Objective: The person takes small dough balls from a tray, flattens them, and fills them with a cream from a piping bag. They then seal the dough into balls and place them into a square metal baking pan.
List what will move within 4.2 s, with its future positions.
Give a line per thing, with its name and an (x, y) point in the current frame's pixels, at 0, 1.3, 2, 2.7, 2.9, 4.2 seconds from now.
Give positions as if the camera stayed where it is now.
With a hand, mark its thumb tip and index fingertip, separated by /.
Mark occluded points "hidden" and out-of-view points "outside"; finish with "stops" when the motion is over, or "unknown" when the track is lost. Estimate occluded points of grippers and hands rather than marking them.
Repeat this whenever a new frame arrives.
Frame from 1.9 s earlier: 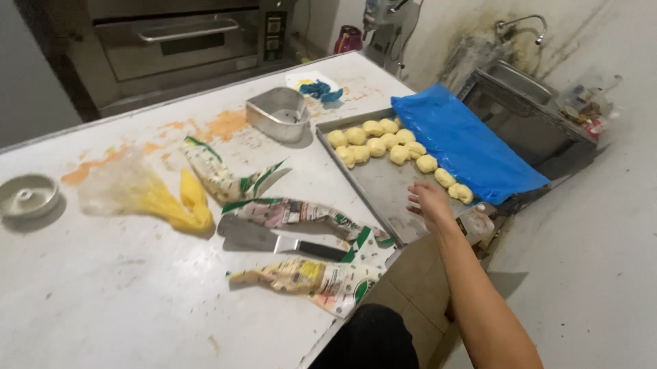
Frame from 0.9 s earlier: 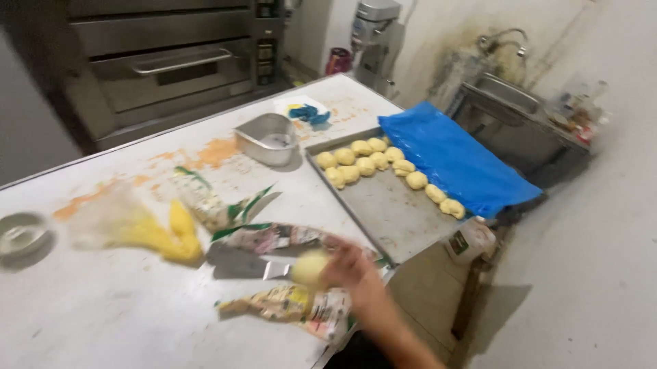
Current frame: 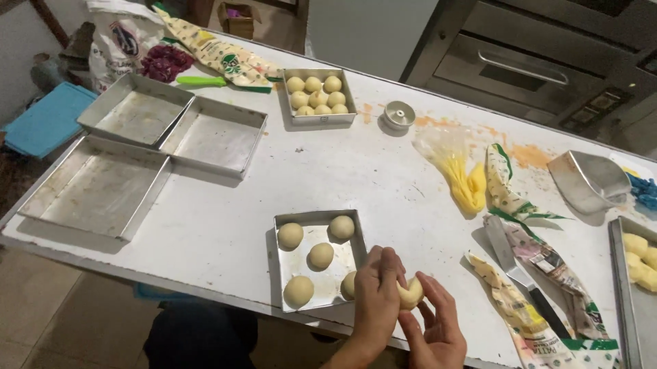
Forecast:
pale yellow dough ball: (409, 293) (398, 266) (399, 271) (401, 267) (401, 271) (382, 265)
pinkish patterned piping bag with green tip: (554, 272) (554, 272) (552, 278) (488, 277) (479, 281) (445, 258)
left hand: (386, 246)/(397, 278) (416, 284)/(407, 252) (417, 283)/(411, 243) (420, 278)/(417, 239) (420, 281)/(421, 243) (410, 286)/(410, 240)
right hand: (401, 311)/(425, 280) (386, 345)/(417, 281) (530, 255)/(537, 238) (478, 291)/(473, 264) (474, 289)/(463, 265) (409, 258)/(399, 256)

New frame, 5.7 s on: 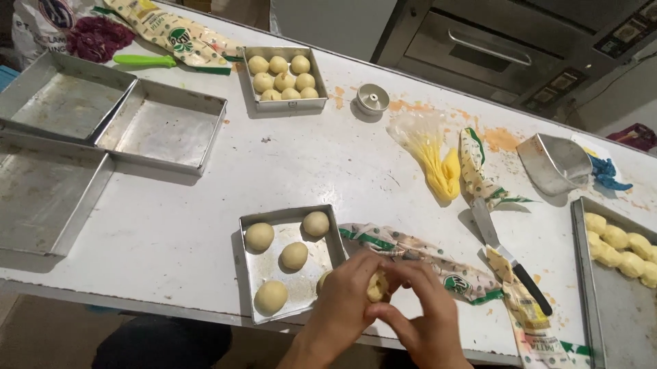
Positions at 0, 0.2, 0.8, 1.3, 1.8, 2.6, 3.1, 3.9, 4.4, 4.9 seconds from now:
pale yellow dough ball: (377, 285) (391, 284) (371, 293) (389, 286) (401, 284) (395, 288) (394, 277) (293, 220) (288, 221) (288, 221)
cream patterned piping bag with yellow label: (529, 307) (529, 307) (529, 307) (529, 307) (529, 307) (529, 307) (529, 307) (529, 307) (556, 289) (556, 312)
left hand: (389, 300)/(388, 270) (412, 327)/(410, 266) (357, 255)/(399, 280) (402, 302)/(399, 285) (395, 306)/(398, 266) (403, 308)/(407, 272) (400, 298)/(407, 257) (296, 228)/(293, 206) (293, 247)/(293, 238) (284, 242)/(291, 229)
right hand: (375, 296)/(387, 270) (397, 280)/(403, 276) (385, 302)/(376, 278) (401, 297)/(415, 278) (414, 293)/(419, 284) (407, 311)/(419, 275) (410, 283)/(409, 274) (424, 276)/(423, 256) (503, 272)/(502, 248) (560, 241)/(549, 245)

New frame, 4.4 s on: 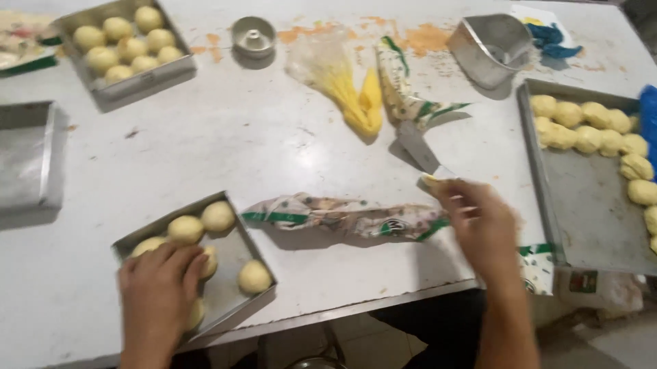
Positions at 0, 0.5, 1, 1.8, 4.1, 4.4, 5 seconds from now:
pale yellow dough ball: (544, 130) hidden hidden hidden outside outside (481, 162)
pale yellow dough ball: (562, 136) hidden hidden hidden outside (639, 144) (447, 198)
cream patterned piping bag with yellow label: (483, 225) (519, 217) (349, 195) (311, 192) (443, 183) stops
left hand: (201, 260)/(199, 250) (174, 267)/(178, 249) (138, 266)/(136, 251) (4, 300)/(9, 280) unknown
right hand: (439, 210)/(434, 184) (506, 146)/(496, 154) (238, 255)/(234, 251) (184, 246)/(184, 237) outside outside (491, 155)/(493, 96)

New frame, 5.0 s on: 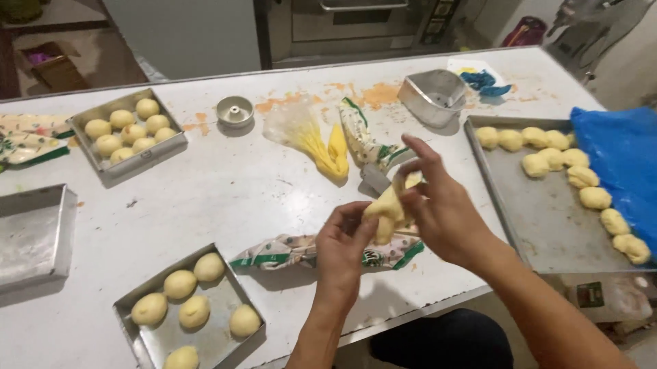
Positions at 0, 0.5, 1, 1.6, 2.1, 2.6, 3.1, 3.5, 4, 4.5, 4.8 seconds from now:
pale yellow dough ball: (408, 188) (406, 187) (350, 259) (305, 335) outside (345, 366) (290, 353) (248, 317) (225, 283) (219, 288) (216, 290)
pale yellow dough ball: (382, 218) (335, 311) (331, 312) (324, 312) stops
pinkish patterned piping bag with green tip: (313, 252) (313, 252) (313, 252) (313, 252) (313, 252) (313, 252) (313, 252) (313, 252) (325, 263) (281, 275) (277, 275)
left hand: (376, 218)/(373, 205) (331, 309)/(332, 295) (329, 264)/(346, 248) (264, 318)/(288, 319) (254, 336)/outside (242, 335)/(300, 314) (316, 354)/(300, 317) (266, 325)/(250, 302) (234, 292)/(219, 259) (233, 295)/(222, 273) (235, 300)/(220, 264)
right hand: (410, 181)/(406, 139) (413, 183)/(412, 179) (380, 274)/(370, 253) (320, 337)/(324, 303) outside/(310, 349) (378, 340)/(369, 343) outside/(307, 361) (281, 298)/(268, 261) (278, 268)/(266, 239) (247, 297)/(247, 282) (247, 290)/(245, 277)

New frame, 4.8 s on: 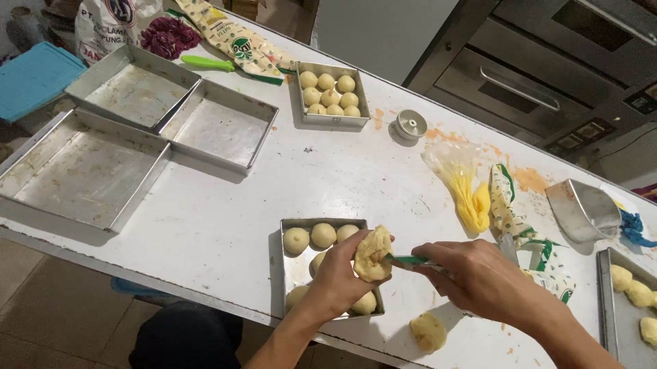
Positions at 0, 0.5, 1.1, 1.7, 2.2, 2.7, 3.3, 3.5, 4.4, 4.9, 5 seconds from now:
pale yellow dough ball: (374, 255) (323, 217) (292, 200) (352, 242) (381, 272) (386, 280) (393, 288) (389, 270) (401, 331) outside outside
pinkish patterned piping bag with green tip: (452, 277) (444, 263) (400, 254) (444, 253) (444, 244) stops
left hand: (391, 273)/(383, 237) (350, 240)/(340, 205) (320, 215)/(302, 179) (374, 269)/(368, 231) (399, 299)/(391, 273) (406, 293)/(407, 270) (407, 326)/(405, 253) (391, 282)/(392, 237) (427, 352)/(419, 257) outside outside
right hand: (418, 273)/(410, 261) (407, 259)/(398, 246) (348, 232)/(347, 229) (386, 216)/(400, 194) (397, 264)/(393, 253) (455, 286)/(435, 266) (405, 289)/(397, 279) (386, 306)/(394, 269) (401, 342)/(423, 303) outside outside

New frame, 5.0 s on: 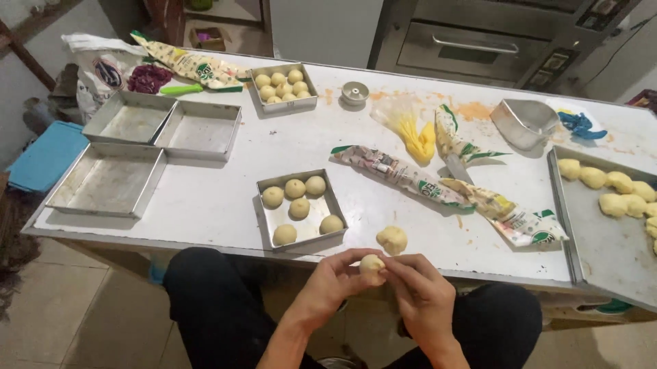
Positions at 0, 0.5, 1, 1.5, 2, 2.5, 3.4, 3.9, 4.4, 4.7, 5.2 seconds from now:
pale yellow dough ball: (372, 266) (359, 279) (375, 275) (351, 292) (353, 297) (319, 193) stops
pale yellow dough ball: (391, 240) (391, 240) (391, 240) (391, 240) (391, 240) (391, 240) (366, 240) (346, 275) (350, 293) (353, 293) (361, 303)
left hand: (377, 274)/(381, 253) (362, 289)/(366, 268) (390, 287)/(384, 265) (347, 289)/(357, 278) (361, 306)/(361, 284) (322, 201)/(316, 174) (347, 251)/(351, 242) (318, 253)/(343, 270) (317, 249)/(341, 278) (326, 250)/(342, 287) (328, 244)/(365, 254)
right hand: (386, 271)/(381, 257) (373, 290)/(370, 279) (389, 287)/(387, 277) (363, 314)/(359, 289) (368, 313)/(365, 293) (415, 286)/(420, 261) (358, 257)/(362, 237) (355, 281)/(352, 265) (363, 287)/(355, 284) (351, 301)/(351, 285) (381, 298)/(373, 295)

